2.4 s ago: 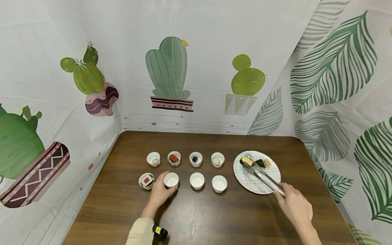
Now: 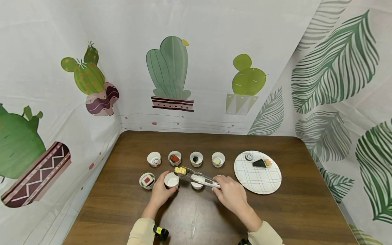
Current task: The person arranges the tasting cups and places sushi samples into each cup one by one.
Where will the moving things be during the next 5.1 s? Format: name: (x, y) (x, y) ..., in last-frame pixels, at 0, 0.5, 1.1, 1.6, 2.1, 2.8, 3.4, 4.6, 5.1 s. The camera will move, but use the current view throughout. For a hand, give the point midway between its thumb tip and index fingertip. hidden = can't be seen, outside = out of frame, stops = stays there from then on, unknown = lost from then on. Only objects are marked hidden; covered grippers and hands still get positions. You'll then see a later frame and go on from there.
metal tongs: (198, 178) (192, 181) (189, 183) (189, 183) (191, 181) (204, 177) (219, 173) (247, 170) (257, 167)
yellow corn-topped sushi: (180, 171) (174, 175) (171, 177) (171, 177) (172, 181) stops
right hand: (215, 185) (208, 187) (206, 189) (205, 188) (206, 187) (218, 184) (233, 181) (261, 179) (271, 177)

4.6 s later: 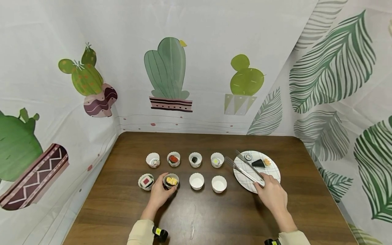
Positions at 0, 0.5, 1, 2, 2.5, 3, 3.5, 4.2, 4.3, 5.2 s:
metal tongs: (246, 170) (256, 167) (260, 166) (259, 163) (260, 163) (260, 163) (261, 164) (259, 163) stops
left hand: (173, 181) (172, 181) (172, 181) (172, 181) (173, 181) (172, 181) (176, 177) (191, 175) (193, 176) (200, 179)
right hand: (260, 179) (270, 177) (275, 175) (274, 172) (274, 172) (275, 172) (276, 173) (274, 173) stops

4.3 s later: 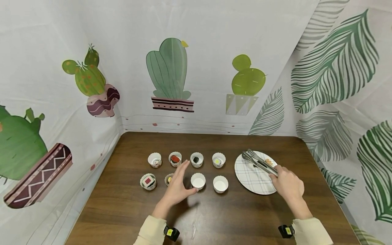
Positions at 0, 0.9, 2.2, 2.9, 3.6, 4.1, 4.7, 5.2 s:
metal tongs: (261, 163) (259, 164) (255, 164) (246, 167) (233, 174) (222, 182) (217, 184) (217, 184)
small round sushi roll: (247, 154) (246, 155) (240, 155) (229, 158) (214, 166) (204, 175) (200, 179) (200, 179)
left hand: (195, 176) (201, 179) stops
right hand: (276, 172) (274, 173) (270, 173) (261, 176) (248, 183) (238, 189) (233, 192) (233, 192)

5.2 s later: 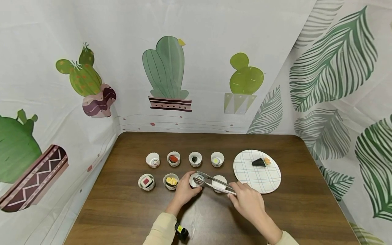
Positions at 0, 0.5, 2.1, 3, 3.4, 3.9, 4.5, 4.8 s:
metal tongs: (216, 184) (215, 183) (247, 173) (265, 170) (271, 168) (276, 168) stops
right hand: (231, 192) (231, 191) (261, 181) (281, 179) (289, 176) (294, 178) stops

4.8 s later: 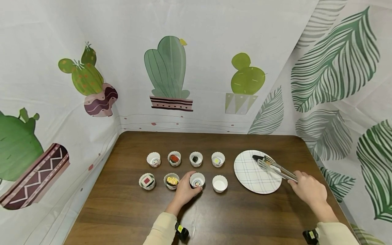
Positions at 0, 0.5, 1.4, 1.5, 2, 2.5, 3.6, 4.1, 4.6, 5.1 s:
metal tongs: (279, 169) (278, 170) (278, 170) (278, 170) (277, 169) (274, 171) (263, 177) (257, 181) (250, 184) (245, 184)
cone-shaped seaweed hand roll: (262, 160) (262, 159) (262, 158) (261, 158) (259, 157) (256, 160) (243, 164) (236, 170) (229, 176) (225, 179)
left hand: (199, 181) (200, 180) (212, 176) (215, 177) (223, 181) stops
right hand: (295, 180) (295, 180) (295, 180) (294, 180) (293, 179) (290, 181) (281, 187) (275, 190) (268, 192) (265, 192)

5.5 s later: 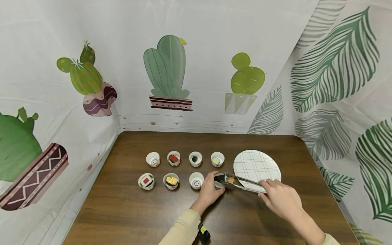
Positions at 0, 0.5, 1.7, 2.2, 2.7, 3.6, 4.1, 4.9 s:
metal tongs: (243, 184) (244, 184) (259, 173) (265, 178) (270, 185) (273, 187) stops
right hand: (262, 190) (263, 189) (275, 184) (280, 191) (284, 197) (288, 201) (288, 201) unknown

